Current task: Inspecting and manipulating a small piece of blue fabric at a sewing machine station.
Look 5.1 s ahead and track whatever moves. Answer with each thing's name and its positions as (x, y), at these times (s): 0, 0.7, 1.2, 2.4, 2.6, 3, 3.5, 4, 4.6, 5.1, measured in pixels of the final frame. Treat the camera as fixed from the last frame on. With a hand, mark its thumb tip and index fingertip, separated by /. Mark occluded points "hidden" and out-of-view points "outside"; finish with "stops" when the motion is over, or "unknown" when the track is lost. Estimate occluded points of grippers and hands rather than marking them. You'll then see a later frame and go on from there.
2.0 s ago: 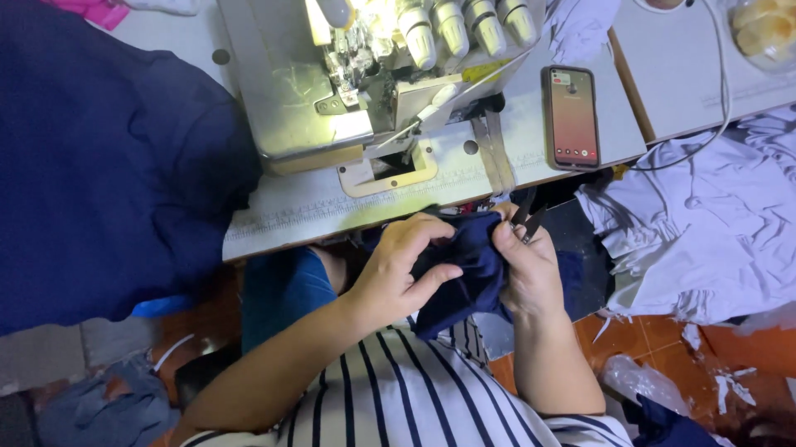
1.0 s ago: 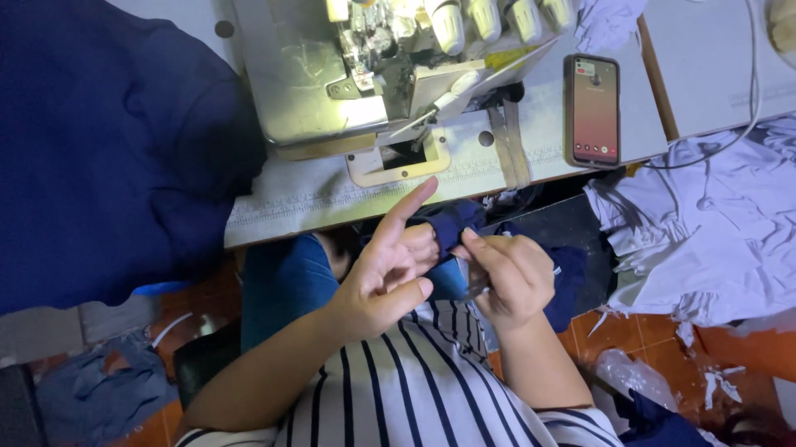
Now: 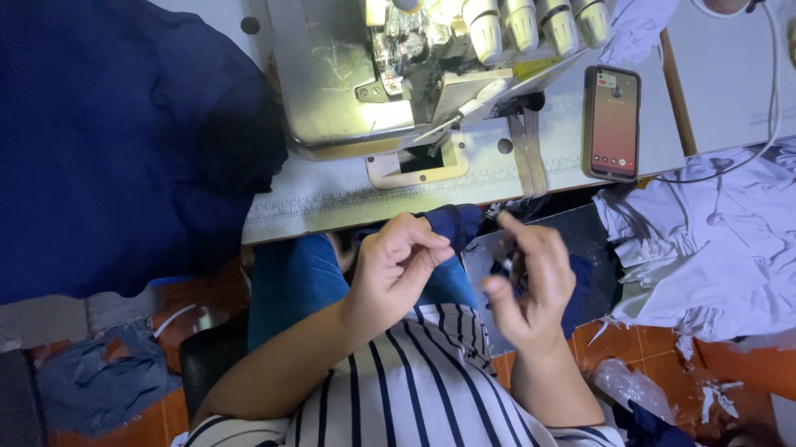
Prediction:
black thread snips: (510, 267) (486, 247) (485, 248) (513, 266) (468, 266) (498, 263) (494, 262) (474, 240) (482, 260) (541, 248)
navy blue shirt: (453, 226) (464, 228) (461, 230) (459, 228) (456, 219) (442, 214) (442, 210) (444, 204) (445, 228) (458, 262)
left hand: (446, 245)/(443, 245) (446, 249)/(454, 222) (442, 260)/(446, 209) (440, 273)/(436, 188) (439, 263)/(426, 167) (433, 258)/(410, 171) (452, 249)/(464, 237) (446, 236)/(449, 235) (408, 221)/(428, 177) (442, 255)/(446, 223)
right hand: (482, 276)/(496, 227) (473, 252)/(494, 231) (472, 253)/(492, 232) (483, 270)/(501, 249) (460, 274)/(471, 236) (467, 283)/(481, 248) (466, 248)/(470, 261) (464, 246)/(478, 225) (449, 263)/(477, 224) (512, 245)/(505, 238)

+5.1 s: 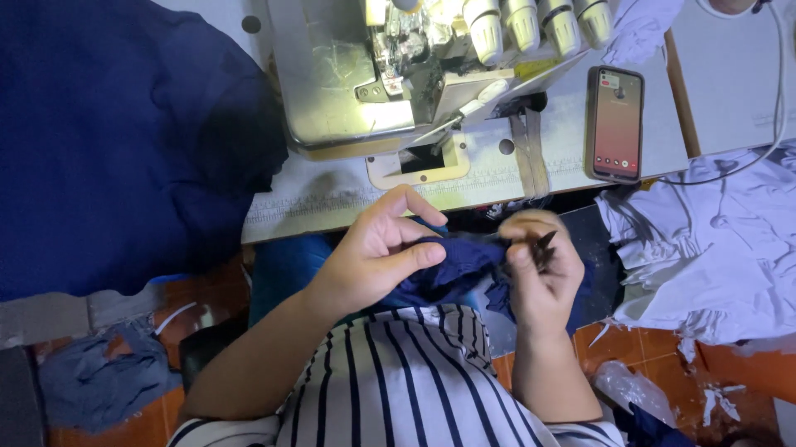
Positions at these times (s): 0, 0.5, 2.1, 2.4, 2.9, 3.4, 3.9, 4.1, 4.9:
black thread snips: (542, 250) (497, 266) hidden (562, 266) (474, 252) (589, 254) (591, 248) (573, 242) (586, 255)
navy blue shirt: (458, 263) (445, 254) (489, 323) (524, 317) stops
navy blue shirt: (127, 149) (127, 149) (28, 167) (19, 156) (262, 242) (501, 266) (530, 250) (520, 246) (480, 271)
left hand: (442, 256)/(445, 223) (436, 239)/(443, 206) (223, 119)/(203, 101) (157, 56)/(147, 71) (429, 287)/(433, 258) (442, 289)/(451, 265) (460, 284)/(465, 196) (469, 278)/(472, 198) (450, 299)/(477, 287)
right hand: (512, 246)/(506, 239) (475, 262)/(478, 258) (644, 237)/(647, 235) (554, 257)/(563, 262) (455, 256)/(446, 267) (553, 248)/(563, 236) (546, 239)/(557, 239) (536, 237)/(546, 233) (553, 259)/(546, 213)

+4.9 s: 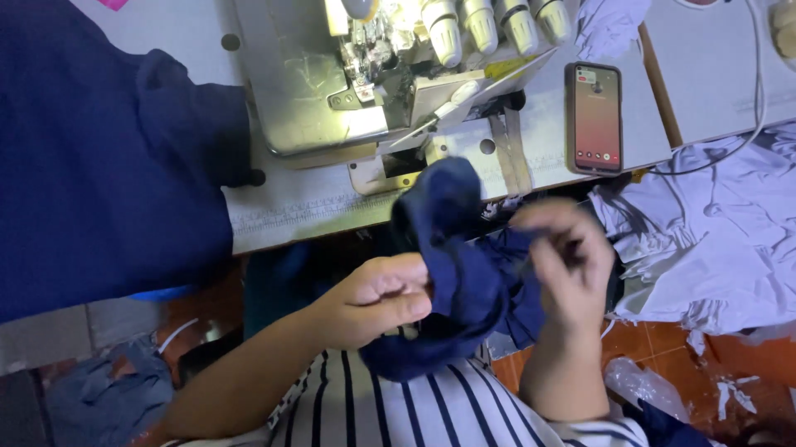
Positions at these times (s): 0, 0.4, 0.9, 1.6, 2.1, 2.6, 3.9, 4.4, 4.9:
black thread snips: (566, 252) (520, 246) (482, 274) (491, 264) (485, 259) (489, 260) (452, 255) (492, 277) (516, 267)
navy blue shirt: (450, 273) (432, 247) (426, 237) (427, 237) (427, 236) (419, 236) (417, 219) (419, 249) (426, 280)
left hand: (432, 302)/(459, 289) (419, 252)/(438, 220) (432, 267)/(407, 203) (435, 256)/(439, 255) (443, 267)/(443, 243) (365, 270)/(371, 183) (435, 263)/(435, 259) (390, 226)/(390, 212) (427, 260)/(422, 238)
right hand: (533, 258)/(526, 213) (489, 240)/(494, 227) (473, 241)/(463, 243) (473, 269)/(491, 237) (477, 257)/(482, 253) (460, 264)/(463, 257) (449, 260)/(455, 245) (449, 268)/(461, 245) (493, 276)/(499, 233)

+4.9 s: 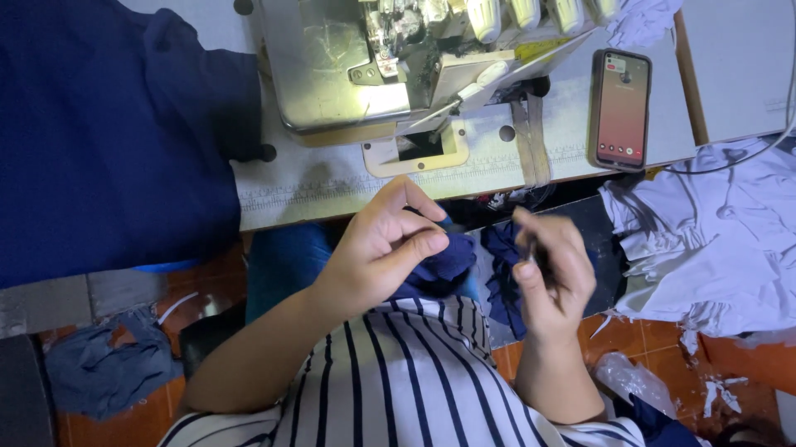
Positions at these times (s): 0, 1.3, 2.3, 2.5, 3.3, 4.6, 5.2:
black thread snips: (534, 255) (498, 261) (505, 255) (521, 251) (514, 250) (506, 247) (521, 253)
navy blue shirt: (442, 263) (459, 254) (472, 250) (476, 257) (473, 247) (465, 241) (467, 244)
left hand: (444, 242)/(439, 220) (467, 236)/(467, 206) (472, 240)/(468, 198) (474, 239)/(475, 197) (471, 236)/(462, 192) (468, 230)/(455, 183) (466, 234)/(455, 185)
right hand: (511, 263)/(518, 219) (494, 270)/(502, 249) (505, 256)/(504, 251) (522, 256)/(515, 242) (506, 251)/(503, 248) (500, 252)/(500, 246) (507, 237)/(520, 237)

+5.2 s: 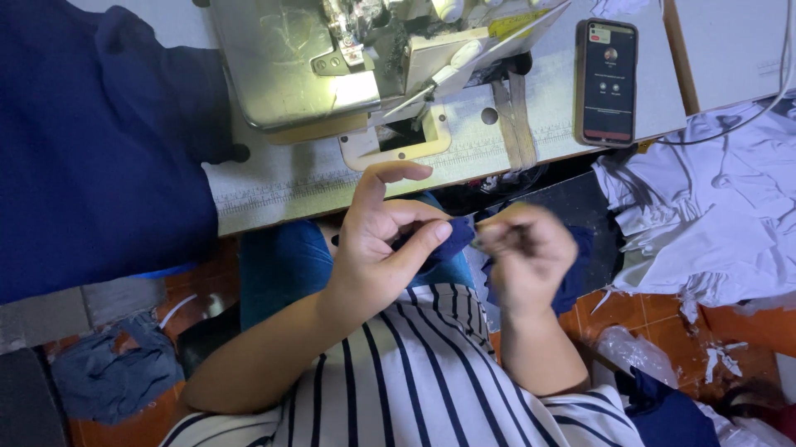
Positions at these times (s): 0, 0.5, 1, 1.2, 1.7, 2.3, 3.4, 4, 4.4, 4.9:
black thread snips: (507, 242) (566, 251) (602, 238) (608, 236) (526, 229) hidden (538, 248) (549, 239) (494, 303) (496, 351)
navy blue shirt: (453, 236) (461, 252) (484, 326) (506, 330) stops
navy blue shirt: (105, 147) (105, 147) outside outside (305, 256) (515, 249) (457, 272) (472, 253) (442, 245) (438, 247)
left hand: (447, 228)/(431, 178) (463, 230)/(461, 217) (181, 72)/(129, 34) (29, 5)/(33, 10) (460, 300)/(460, 231) (429, 247)/(434, 233) (450, 300)/(475, 259) (442, 297)/(441, 206) (441, 292)/(421, 197) (449, 269)/(470, 269)
right hand: (492, 226)/(506, 225) (511, 262)/(505, 240) (572, 242)/(575, 233) (588, 232)/(600, 233) (513, 244)/(503, 224) (590, 214)/(589, 218) (494, 258)/(509, 224) (530, 223)/(525, 208) (466, 266)/(476, 250) (458, 302)/(487, 305)

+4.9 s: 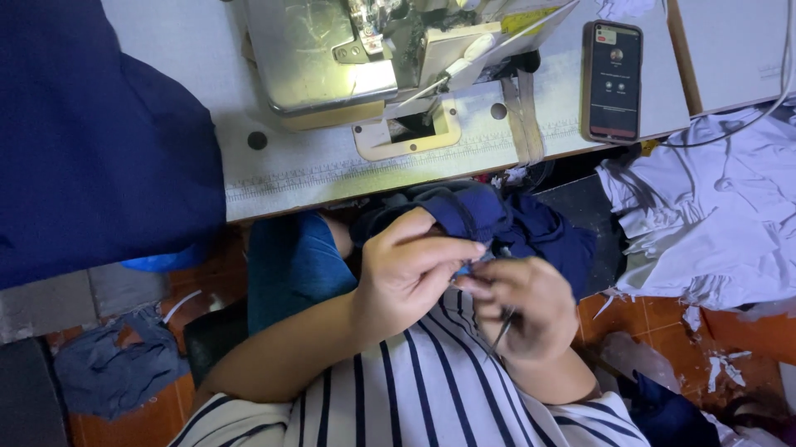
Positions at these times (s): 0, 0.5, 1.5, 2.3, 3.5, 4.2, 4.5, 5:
black thread snips: (504, 325) (497, 242) (540, 241) (478, 237) (548, 245) (534, 289) (507, 249) (498, 250)
navy blue shirt: (454, 214) (457, 212) (461, 200) (447, 193) (456, 251) (450, 235) stops
left hand: (460, 247)/(480, 245) (465, 256)/(466, 254) (452, 267)/(457, 229) (428, 256)/(411, 177) (457, 247)/(454, 197) (453, 225)/(450, 175) stops
right hand: (468, 280)/(495, 282) (491, 252)/(505, 224) (526, 247)/(527, 227) (473, 242)/(474, 230) (515, 244)/(519, 224) (506, 299)/(512, 260) (495, 257)/(502, 229) (487, 258)/(495, 233)

